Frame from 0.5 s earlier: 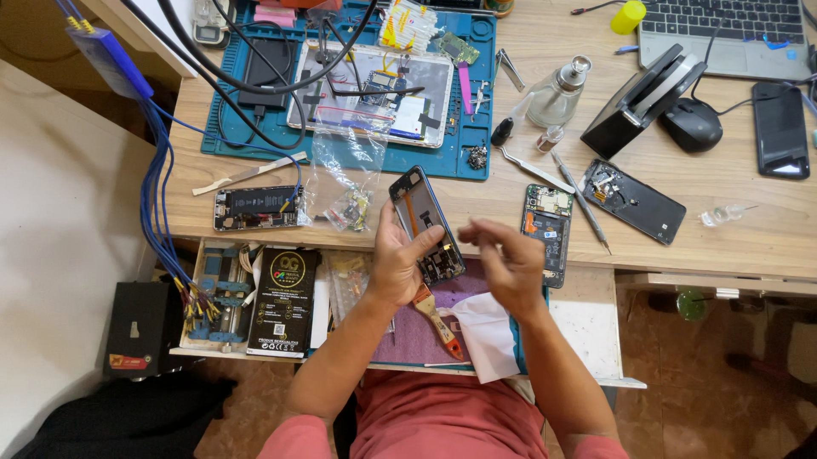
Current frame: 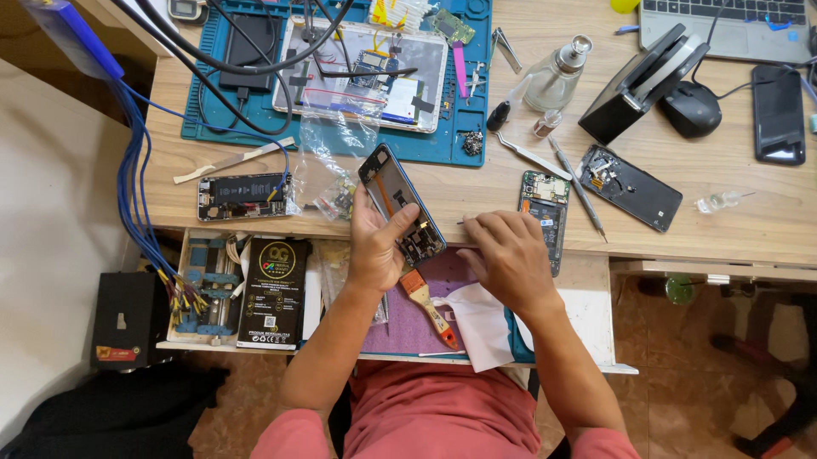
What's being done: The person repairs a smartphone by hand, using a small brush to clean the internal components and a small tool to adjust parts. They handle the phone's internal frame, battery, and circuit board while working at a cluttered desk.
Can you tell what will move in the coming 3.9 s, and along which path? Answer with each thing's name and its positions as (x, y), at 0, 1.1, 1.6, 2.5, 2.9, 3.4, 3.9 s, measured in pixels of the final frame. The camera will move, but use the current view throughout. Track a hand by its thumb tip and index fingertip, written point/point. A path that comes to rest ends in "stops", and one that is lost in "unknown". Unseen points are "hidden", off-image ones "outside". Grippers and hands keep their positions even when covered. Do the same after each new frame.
opened smartphone frame: (402, 205) (421, 216) (419, 215) (417, 212) (418, 211) (421, 213) (412, 212)
tiny thin metal piece: (462, 223) (443, 218) (442, 219) (464, 214) (456, 228) hidden hidden
left hand: (423, 213)/(379, 176) (438, 214)/(446, 214) (437, 221)/(441, 221) (439, 224)/(420, 208) (443, 228)/(409, 209) (445, 233)/(411, 212) (432, 231)/(399, 213)
right hand: (464, 246)/(466, 222) (453, 216)/(449, 226) (440, 220)/(441, 201) (470, 216)/(471, 219) (464, 233)/(466, 235) (458, 239)/(459, 243) (456, 239)/(458, 243)

